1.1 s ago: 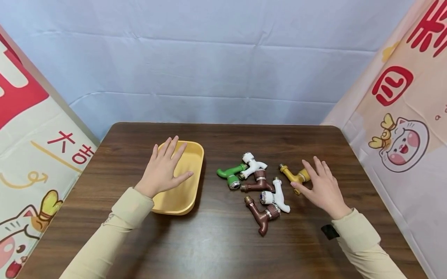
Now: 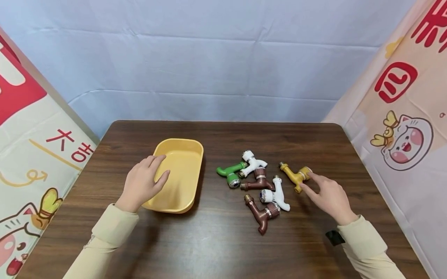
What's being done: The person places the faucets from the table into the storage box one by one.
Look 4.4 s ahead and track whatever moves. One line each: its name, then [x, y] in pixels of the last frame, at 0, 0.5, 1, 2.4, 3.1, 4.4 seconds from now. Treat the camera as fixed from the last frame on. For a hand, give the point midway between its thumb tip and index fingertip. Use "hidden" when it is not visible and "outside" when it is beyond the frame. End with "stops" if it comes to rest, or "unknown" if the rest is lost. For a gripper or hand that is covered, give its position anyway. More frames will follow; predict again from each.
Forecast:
left hand: [172, 164] [156, 176] [145, 189] [157, 200] stops

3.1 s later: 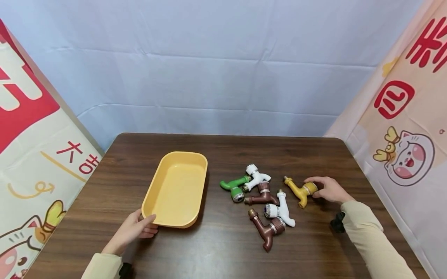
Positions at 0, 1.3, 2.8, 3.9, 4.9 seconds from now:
yellow faucet: [300, 191] [300, 184] [286, 180] [271, 180] [263, 177]
right hand: [314, 189] [315, 185] [301, 180] [287, 181] [279, 178]

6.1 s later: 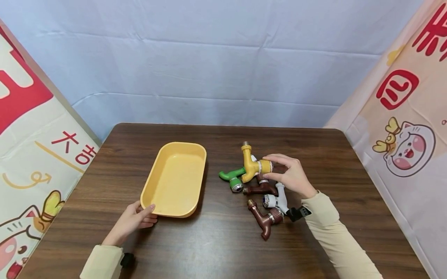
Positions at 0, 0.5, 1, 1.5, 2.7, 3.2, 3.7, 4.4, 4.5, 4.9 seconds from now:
yellow faucet: [252, 167] [247, 165] [243, 165] [236, 164] [221, 165] [214, 167] [209, 167] [204, 164] stops
right hand: [268, 167] [264, 166] [259, 165] [252, 164] [237, 166] [229, 167] [225, 165] [219, 163] stops

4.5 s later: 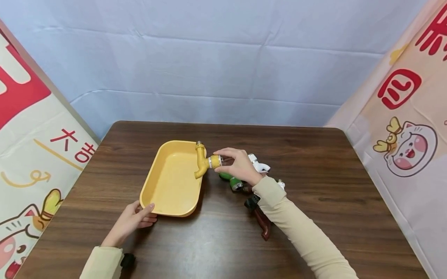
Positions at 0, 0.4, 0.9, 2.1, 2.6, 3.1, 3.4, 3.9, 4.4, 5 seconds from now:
yellow faucet: [204, 164] [202, 163] [198, 160] [191, 157] [188, 156] [184, 156] [182, 155] [182, 153] [181, 154] [178, 154]
right hand: [219, 162] [217, 161] [213, 159] [205, 154] [202, 153] [197, 152] [195, 151] [194, 149] [192, 151] [187, 154]

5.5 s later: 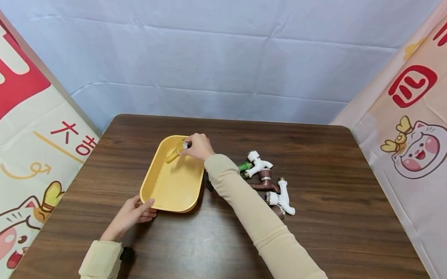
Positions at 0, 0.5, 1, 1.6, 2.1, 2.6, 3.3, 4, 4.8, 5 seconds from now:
yellow faucet: [177, 151] [176, 152] [173, 154] [174, 157] [179, 161] [187, 164] stops
right hand: [187, 150] [185, 152] [183, 153] [183, 154] [187, 153] [193, 152] [193, 152] [199, 153] [209, 156] [211, 156]

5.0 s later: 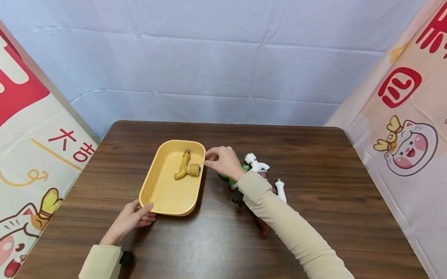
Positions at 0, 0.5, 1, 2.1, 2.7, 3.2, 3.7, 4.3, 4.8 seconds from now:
right hand: [209, 159] [213, 159] [216, 161] [227, 164] [236, 166] [244, 166] [251, 165] [259, 164] [263, 164]

